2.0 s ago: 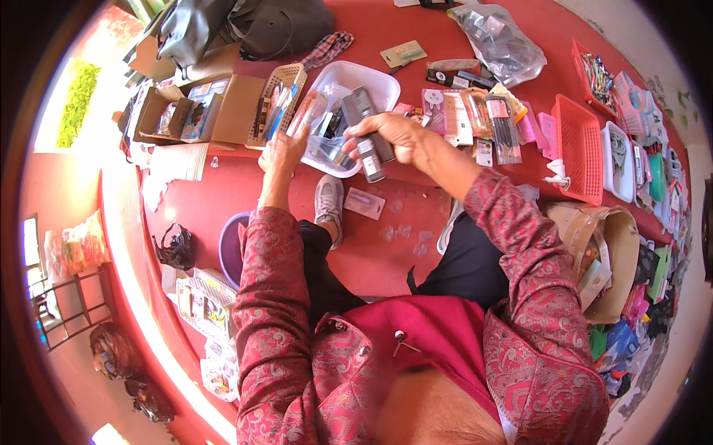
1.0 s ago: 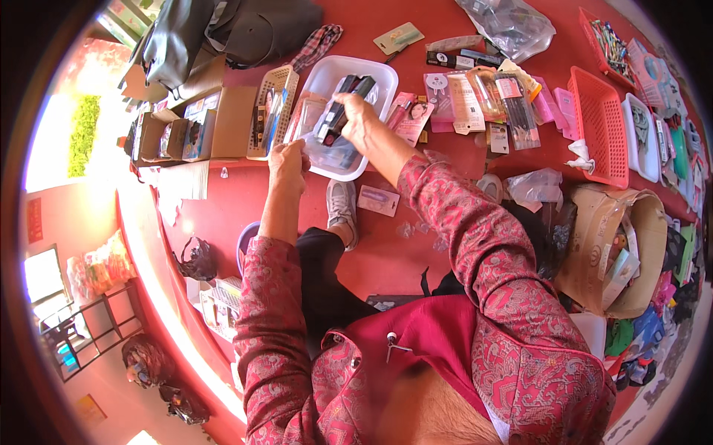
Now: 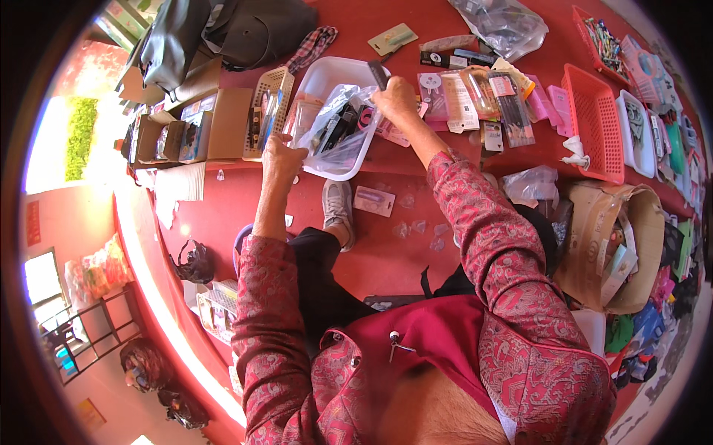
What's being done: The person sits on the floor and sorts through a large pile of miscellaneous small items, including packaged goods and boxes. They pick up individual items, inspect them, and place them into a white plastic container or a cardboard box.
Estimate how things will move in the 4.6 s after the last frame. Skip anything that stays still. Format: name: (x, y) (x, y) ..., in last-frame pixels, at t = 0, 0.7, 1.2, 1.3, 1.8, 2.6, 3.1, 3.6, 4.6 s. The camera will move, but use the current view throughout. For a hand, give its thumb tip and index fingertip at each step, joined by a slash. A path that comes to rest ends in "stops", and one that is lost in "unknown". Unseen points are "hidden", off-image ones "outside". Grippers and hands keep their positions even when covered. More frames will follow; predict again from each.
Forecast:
clear plastic bag: (338, 133) (326, 111) (341, 123) (339, 126) (325, 136) (332, 116) (346, 123) (345, 125) (337, 133)
bunch of slim dark cosmetic boxes: (338, 129) (326, 103) (341, 121) (340, 123) (326, 130) (337, 106) (345, 123) stops
slim black cosmetic box: (382, 81) (358, 55) (378, 59) (379, 63) (344, 89) (358, 51) (371, 60) (355, 43) (340, 130)
left hand: (304, 152)/(292, 143) (276, 136)/(275, 137) (300, 153)/(296, 160) (302, 154)/(301, 159) (322, 165)/(309, 153) (288, 139)/(286, 138) (316, 140)/(306, 137) (305, 136)/(286, 137) (304, 144)/(286, 142)
right hand: (376, 95)/(384, 96) (347, 71)/(352, 74) (369, 79)/(378, 82) (369, 82)/(380, 84) (358, 96)/(364, 93) (346, 69)/(350, 73) (357, 71)/(360, 73) (334, 29)/(339, 45) (351, 118)/(351, 119)

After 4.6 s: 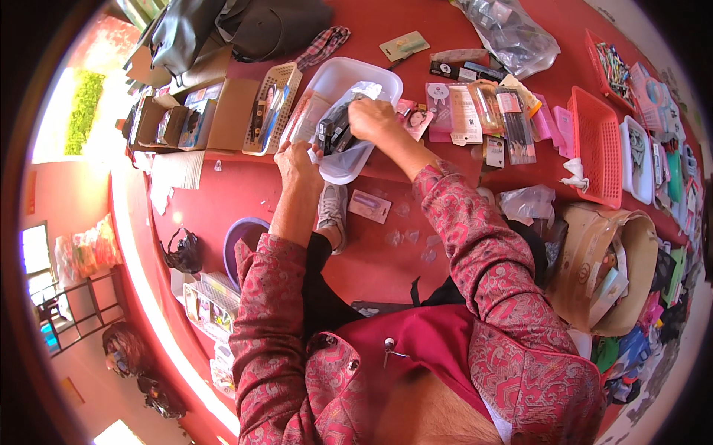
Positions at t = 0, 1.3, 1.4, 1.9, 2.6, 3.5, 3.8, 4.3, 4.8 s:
clear plastic bag: (343, 131) (358, 109) (360, 109) (355, 116) (383, 105) (369, 103) (362, 127) (359, 114) (415, 97)
black box with white end: (452, 71) (452, 71) (452, 71) (452, 71) (458, 67) (413, 52) (363, 89) (348, 124) (358, 118)
left hand: (310, 139)/(291, 135) (320, 139)/(304, 129) (320, 138)/(304, 129) (314, 134)/(299, 124) (324, 130)/(302, 121) (316, 137)/(299, 128) (329, 132)/(309, 126) (316, 134)/(299, 129) (323, 135)/(298, 124)
right hand: (359, 118)/(359, 119) (323, 153)/(328, 127) (324, 150)/(329, 127) (343, 104)/(341, 101) (465, 55)/(468, 60) (420, 58)/(414, 57) (360, 101)/(358, 95) (354, 123)/(359, 112) (457, 59)/(456, 60)

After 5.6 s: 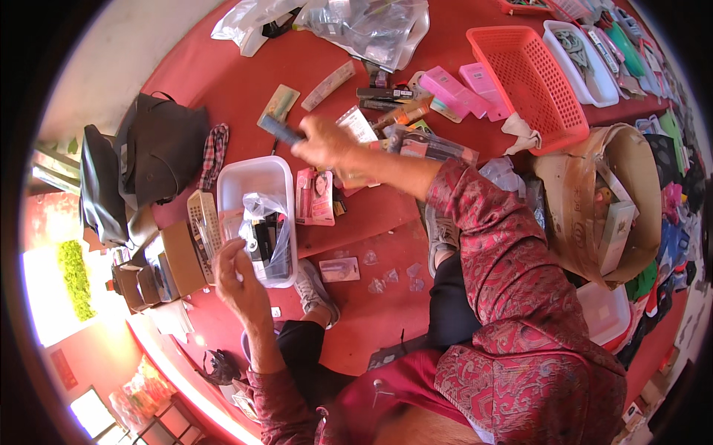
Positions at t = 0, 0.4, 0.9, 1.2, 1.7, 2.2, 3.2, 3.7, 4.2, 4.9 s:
black box with teal end: (283, 131) (260, 237) (276, 252) (274, 252) (269, 250) (277, 252) (266, 258) (268, 261) (282, 244) (285, 251)
black and gold box: (383, 93) (383, 93) (378, 95) (351, 80) (280, 236) (289, 243) (277, 248) (279, 252) (290, 235) (284, 261)
bunch of black, gold and blue boxes: (381, 105) (381, 105) (381, 105) (381, 105) (381, 105) (375, 103) (427, 40) (392, 87) (353, 107) (289, 206)
orange blister pack: (362, 176) (392, 173) (392, 173) (392, 173) (392, 173) (392, 173) (392, 173) (392, 173) (392, 173) hidden
clear pack of dark pencils: (432, 148) (435, 162) stops
yellow and white carded pack: (403, 115) (418, 119) stops
left hand: (238, 253)/(240, 244) (260, 228)/(275, 221) (283, 238)/(289, 230) (277, 233)/(284, 221) (278, 232)/(280, 218) (293, 240)/(291, 222) (278, 242)/(278, 227) (278, 246)/(279, 232) (295, 227)/(290, 206) (294, 254)/(297, 228)
right hand: (296, 147)/(307, 142) (284, 261)/(288, 248) (408, 95)/(409, 90) (362, 97)/(369, 106) (319, 166)/(344, 171) (392, 110)/(395, 98) (421, 56)/(428, 59) (402, 102)/(413, 95) (356, 118)/(352, 118) (300, 245)/(303, 217)

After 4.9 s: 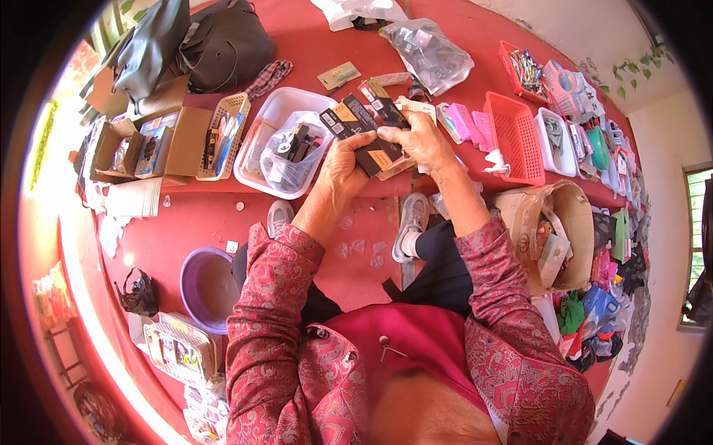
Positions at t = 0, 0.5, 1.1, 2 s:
black and gold box: (362, 136) (362, 146) (346, 132) (339, 131)
bunch of black, gold and blue boxes: (384, 108) (367, 121) (349, 122) (338, 125)
left hand: (374, 133)/(378, 124) (374, 146)/(376, 134) (361, 139)/(367, 133) (357, 126)/(360, 125)
right hand: (382, 130)/(381, 122) (375, 130)/(386, 126) (364, 134)/(372, 120) (362, 141)/(359, 119)

